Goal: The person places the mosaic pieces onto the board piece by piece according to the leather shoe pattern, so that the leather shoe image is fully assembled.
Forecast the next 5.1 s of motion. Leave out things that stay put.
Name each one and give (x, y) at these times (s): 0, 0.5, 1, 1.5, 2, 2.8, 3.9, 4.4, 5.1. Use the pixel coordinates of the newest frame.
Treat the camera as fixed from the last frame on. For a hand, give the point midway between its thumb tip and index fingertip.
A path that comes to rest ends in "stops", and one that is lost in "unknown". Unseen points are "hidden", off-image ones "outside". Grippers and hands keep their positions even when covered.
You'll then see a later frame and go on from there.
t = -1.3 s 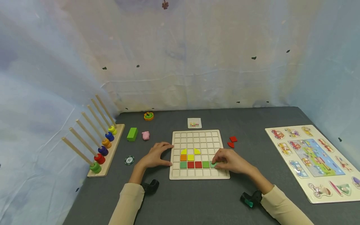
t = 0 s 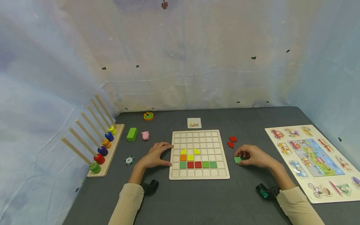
green square tile: (237, 160) (220, 154) (200, 158) stops
red square tile: (233, 139) (233, 139) (233, 139) (233, 139) (233, 139) (233, 139) (232, 137) (217, 143) (205, 158)
right hand: (235, 161) (218, 156) (198, 160) (196, 161) (196, 160) (227, 140) (229, 138) (215, 145) (203, 159)

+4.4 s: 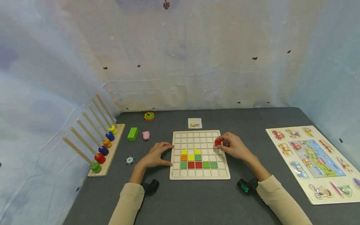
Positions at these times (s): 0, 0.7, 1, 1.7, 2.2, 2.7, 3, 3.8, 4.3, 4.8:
red square tile: (218, 143) (206, 158) stops
red quarter-circle tile: (232, 145) (232, 145) (232, 145) (231, 145) (231, 145) (227, 143) (217, 149) (212, 156) stops
right hand: (215, 145) (204, 160) (204, 159) (224, 143) (228, 144) (224, 145) (215, 149) (209, 156) stops

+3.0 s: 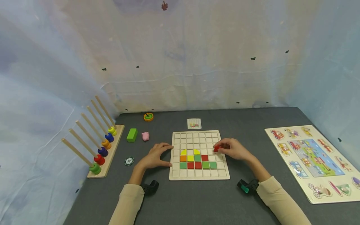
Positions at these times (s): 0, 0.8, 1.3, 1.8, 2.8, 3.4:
red quarter-circle tile: (217, 149) (211, 156) stops
right hand: (215, 150) (208, 156) (207, 157) (207, 157) (225, 125) unknown

